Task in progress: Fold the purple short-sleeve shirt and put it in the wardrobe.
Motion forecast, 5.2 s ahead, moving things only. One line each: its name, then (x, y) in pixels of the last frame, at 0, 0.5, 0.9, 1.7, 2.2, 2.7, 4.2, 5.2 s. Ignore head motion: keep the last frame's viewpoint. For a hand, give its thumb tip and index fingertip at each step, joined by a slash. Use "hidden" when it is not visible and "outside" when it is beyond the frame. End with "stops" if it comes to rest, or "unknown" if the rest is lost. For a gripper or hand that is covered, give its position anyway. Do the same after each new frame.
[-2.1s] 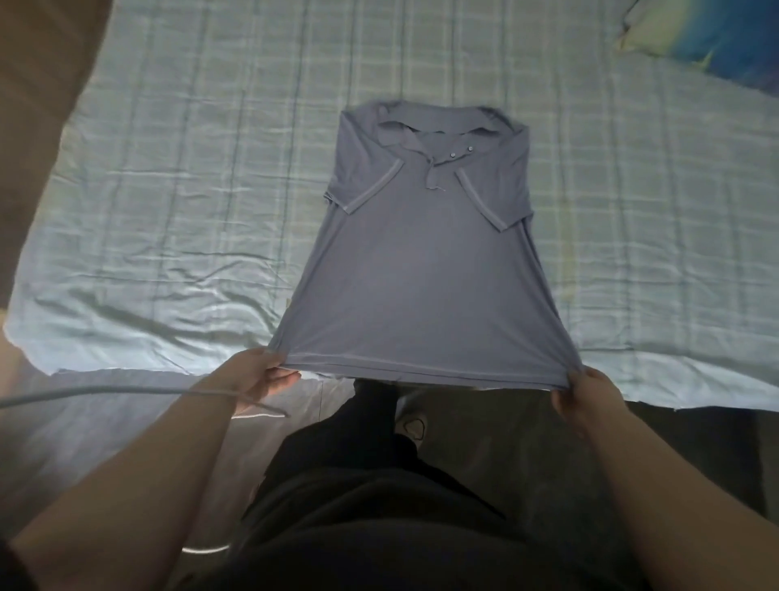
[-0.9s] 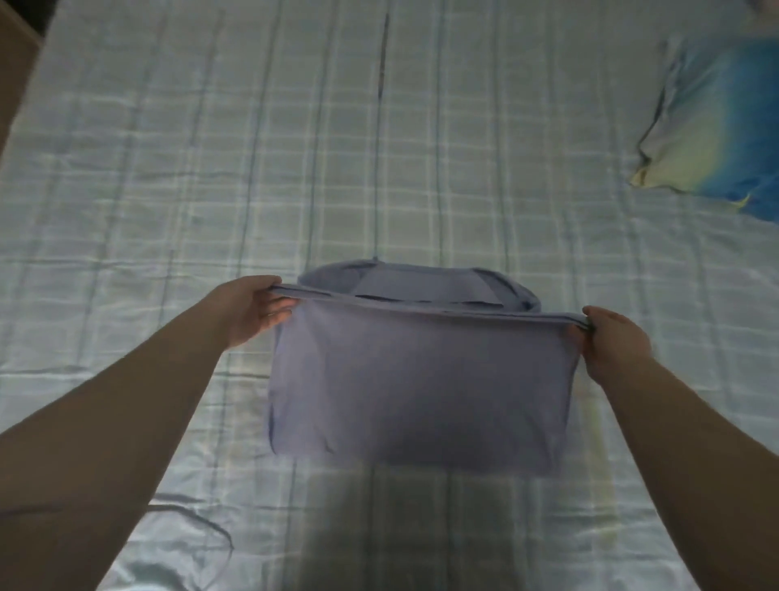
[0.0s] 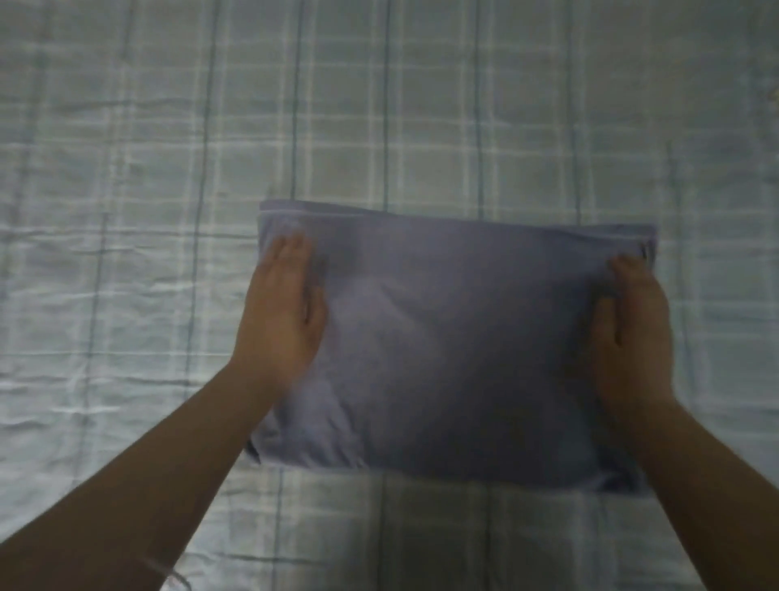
purple short-sleeve shirt: (453, 347) (453, 344) (453, 344) (445, 321) (444, 306) (409, 356) (338, 337) (360, 542)
left hand: (312, 286)/(304, 243) (313, 402)/(314, 355) (339, 401)/(332, 359) (652, 276)/(585, 236) (605, 274)/(595, 265) (475, 226)/(479, 214) (287, 482)/(296, 407) outside
right hand: (609, 298)/(618, 266) (549, 426)/(569, 380) (581, 433)/(594, 390) (612, 447)/(636, 438) (599, 466)/(623, 467) (429, 492)/(455, 461) (403, 472)/(386, 422) outside

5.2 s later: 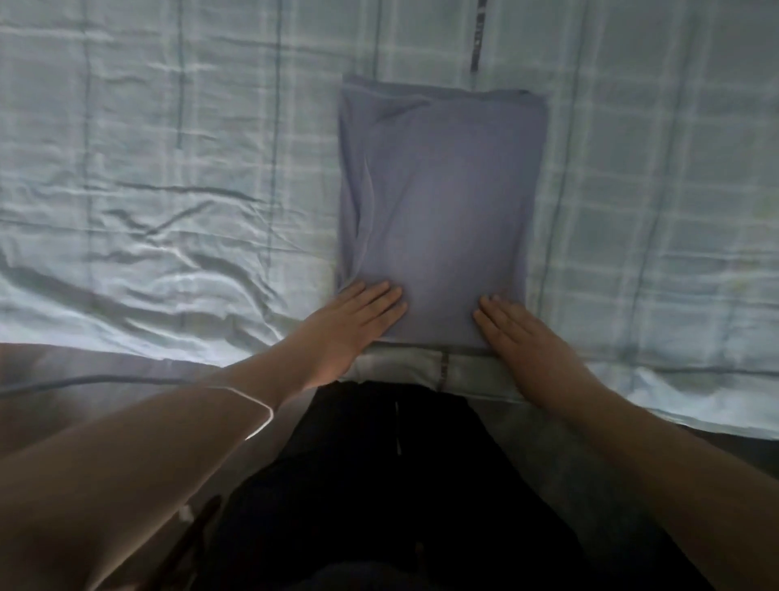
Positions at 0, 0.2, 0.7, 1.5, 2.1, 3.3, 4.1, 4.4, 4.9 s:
purple short-sleeve shirt: (438, 213) (440, 208) (447, 140) (439, 152) (445, 153) hidden hidden hidden hidden
left hand: (349, 337)/(400, 303) (353, 319)/(397, 290) (354, 108)/(362, 82) (411, 150)/(406, 103) (389, 113)/(348, 130) unknown
right hand: (515, 349)/(482, 317) (526, 345)/(481, 305) (561, 106)/(544, 102) (465, 158)/(484, 112) (517, 127)/(539, 148) unknown

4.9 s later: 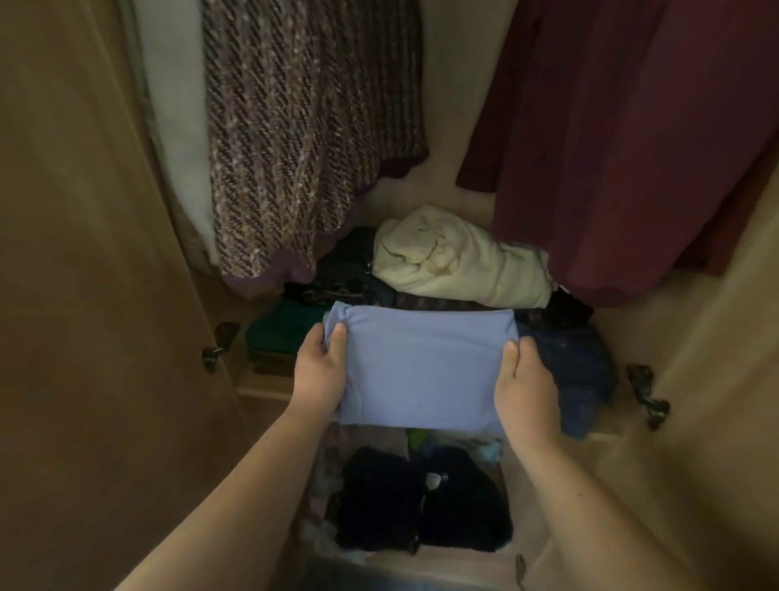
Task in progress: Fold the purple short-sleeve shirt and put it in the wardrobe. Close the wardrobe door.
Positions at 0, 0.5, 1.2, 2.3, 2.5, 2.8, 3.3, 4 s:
purple short-sleeve shirt: (421, 368) (417, 336) (405, 337) stops
wooden wardrobe door: (724, 402) (724, 402) (724, 402) (724, 402) (724, 402) (724, 402) outside (562, 302)
left hand: (340, 321)/(324, 319) (366, 301)/(359, 309) (411, 332)/(405, 310) outside/(585, 533) outside outside outside (375, 415)/(375, 374)
right hand: (512, 341)/(509, 363) (476, 307)/(473, 327) (430, 335)/(437, 314) outside outside outside outside (433, 380)/(447, 384)

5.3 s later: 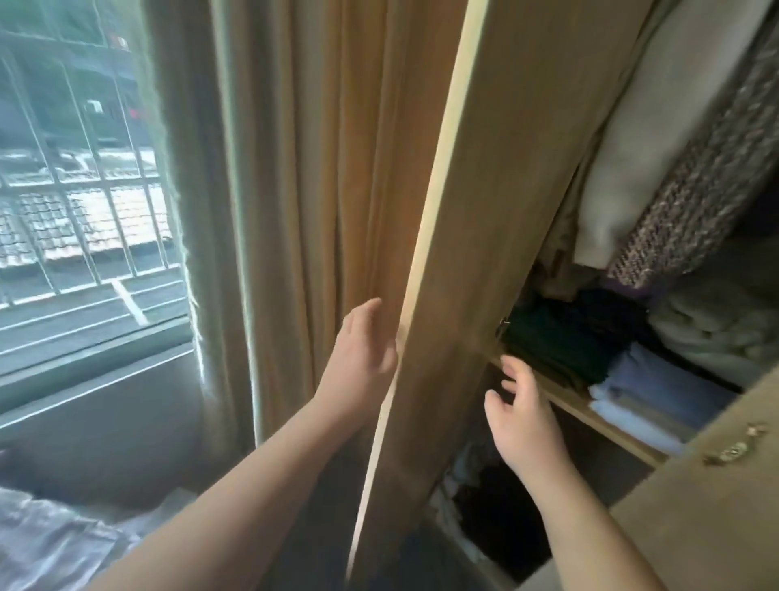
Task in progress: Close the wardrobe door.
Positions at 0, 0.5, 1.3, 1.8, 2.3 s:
wooden wardrobe door: (481, 244) (510, 268) (668, 251) (656, 259) (667, 255)
left hand: (389, 336)/(381, 305) (462, 376)/(470, 354) (704, 415)/(723, 370) (711, 403)/(714, 358) (707, 410)/(732, 360)
right hand: (491, 389)/(503, 356) (585, 424)/(594, 391) outside outside outside

